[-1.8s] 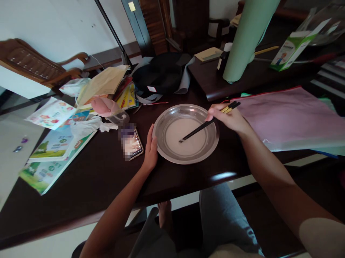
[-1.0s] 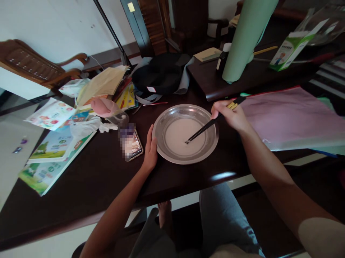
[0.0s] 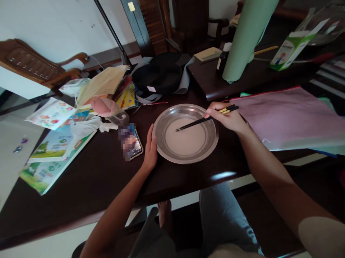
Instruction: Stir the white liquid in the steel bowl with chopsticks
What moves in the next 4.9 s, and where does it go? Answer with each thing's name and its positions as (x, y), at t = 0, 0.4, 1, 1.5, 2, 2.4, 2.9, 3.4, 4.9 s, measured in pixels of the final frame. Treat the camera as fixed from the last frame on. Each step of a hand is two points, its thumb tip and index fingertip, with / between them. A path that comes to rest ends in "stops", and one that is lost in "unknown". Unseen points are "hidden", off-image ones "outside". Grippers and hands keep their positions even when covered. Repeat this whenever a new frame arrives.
pair of black chopsticks with gold bands: (208, 118) (207, 119) (218, 117) (211, 121) (206, 120) (206, 121) (211, 116) (217, 113) (206, 122)
right hand: (208, 110)/(207, 118) (208, 110)/(206, 118) (213, 104)/(212, 117) (210, 109)/(208, 120) (207, 111)/(206, 120) (207, 111)/(206, 120) (210, 106)/(209, 116) (214, 103)/(213, 115) (207, 111)/(206, 120)

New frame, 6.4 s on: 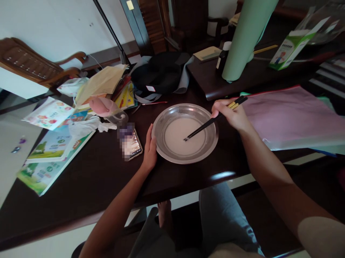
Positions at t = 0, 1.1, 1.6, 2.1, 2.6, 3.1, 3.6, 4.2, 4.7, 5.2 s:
pair of black chopsticks with gold bands: (216, 118) (214, 115) (218, 115) (216, 118) (209, 121) (206, 121) (210, 116) (219, 116) (209, 122) (206, 123)
right hand: (213, 105)/(211, 118) (212, 104)/(211, 115) (214, 102)/(214, 116) (213, 104)/(212, 117) (209, 109)/(208, 120) (206, 111)/(205, 120) (209, 107)/(208, 116) (215, 101)/(214, 116) (209, 109)/(208, 119) (206, 111)/(206, 120)

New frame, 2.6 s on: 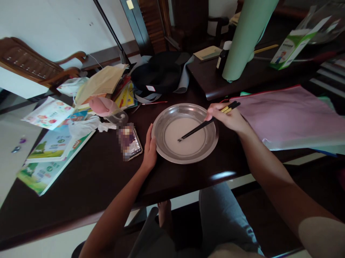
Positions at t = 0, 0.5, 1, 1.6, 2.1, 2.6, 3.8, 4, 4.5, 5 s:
pair of black chopsticks with gold bands: (209, 121) (206, 120) (210, 116) (219, 116) (210, 122) (206, 123) (207, 123) (217, 115) (218, 118) (209, 122)
right hand: (209, 109)/(208, 119) (206, 111)/(205, 119) (209, 106)/(208, 116) (215, 101)/(214, 116) (209, 109)/(208, 119) (206, 111)/(206, 120) (207, 111)/(207, 121) (214, 103)/(213, 116) (214, 104)/(214, 118) (208, 110)/(207, 120)

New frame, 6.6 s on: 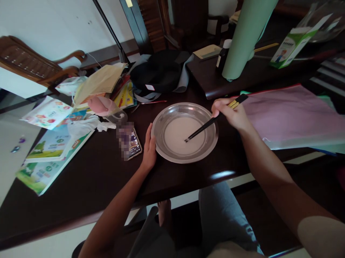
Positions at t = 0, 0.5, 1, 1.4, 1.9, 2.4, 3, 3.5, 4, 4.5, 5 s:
pair of black chopsticks with gold bands: (216, 118) (211, 122) (206, 122) (208, 122) (206, 121) (212, 116) (216, 119) (209, 122) (208, 119) (212, 115) (218, 117)
right hand: (212, 104)/(212, 117) (208, 108)/(209, 120) (207, 111)/(207, 121) (208, 109)/(208, 120) (206, 110)/(206, 119) (211, 105)/(210, 116) (213, 105)/(212, 118) (208, 109)/(208, 120) (209, 109)/(207, 118) (211, 105)/(210, 116) (214, 103)/(213, 117)

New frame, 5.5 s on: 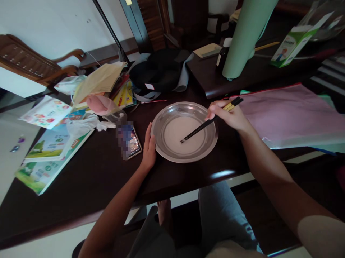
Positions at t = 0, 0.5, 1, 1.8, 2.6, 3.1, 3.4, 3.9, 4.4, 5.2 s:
pair of black chopsticks with gold bands: (212, 120) (206, 120) (213, 115) (216, 116) (215, 119) (207, 119) (212, 121) (208, 119) (219, 114) (217, 115)
right hand: (210, 107)/(209, 119) (207, 110)/(206, 119) (212, 105)/(211, 116) (213, 104)/(212, 116) (212, 105)/(212, 118) (208, 109)/(207, 118) (210, 108)/(210, 120) (208, 109)/(208, 118) (216, 101)/(214, 114) (213, 103)/(212, 115)

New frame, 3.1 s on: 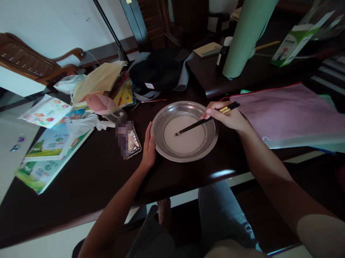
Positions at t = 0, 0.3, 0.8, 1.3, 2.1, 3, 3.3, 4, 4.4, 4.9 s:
pair of black chopsticks with gold bands: (208, 119) (212, 120) (208, 118) (219, 113) (217, 114) (215, 119) (218, 114) (212, 114) (213, 114) (220, 114)
right hand: (209, 108)/(207, 118) (211, 107)/(210, 119) (209, 108)/(208, 118) (216, 100)/(214, 114) (213, 102)/(213, 115) (213, 104)/(212, 117) (215, 101)/(214, 114) (212, 103)/(211, 115) (213, 103)/(212, 114) (218, 98)/(216, 114)

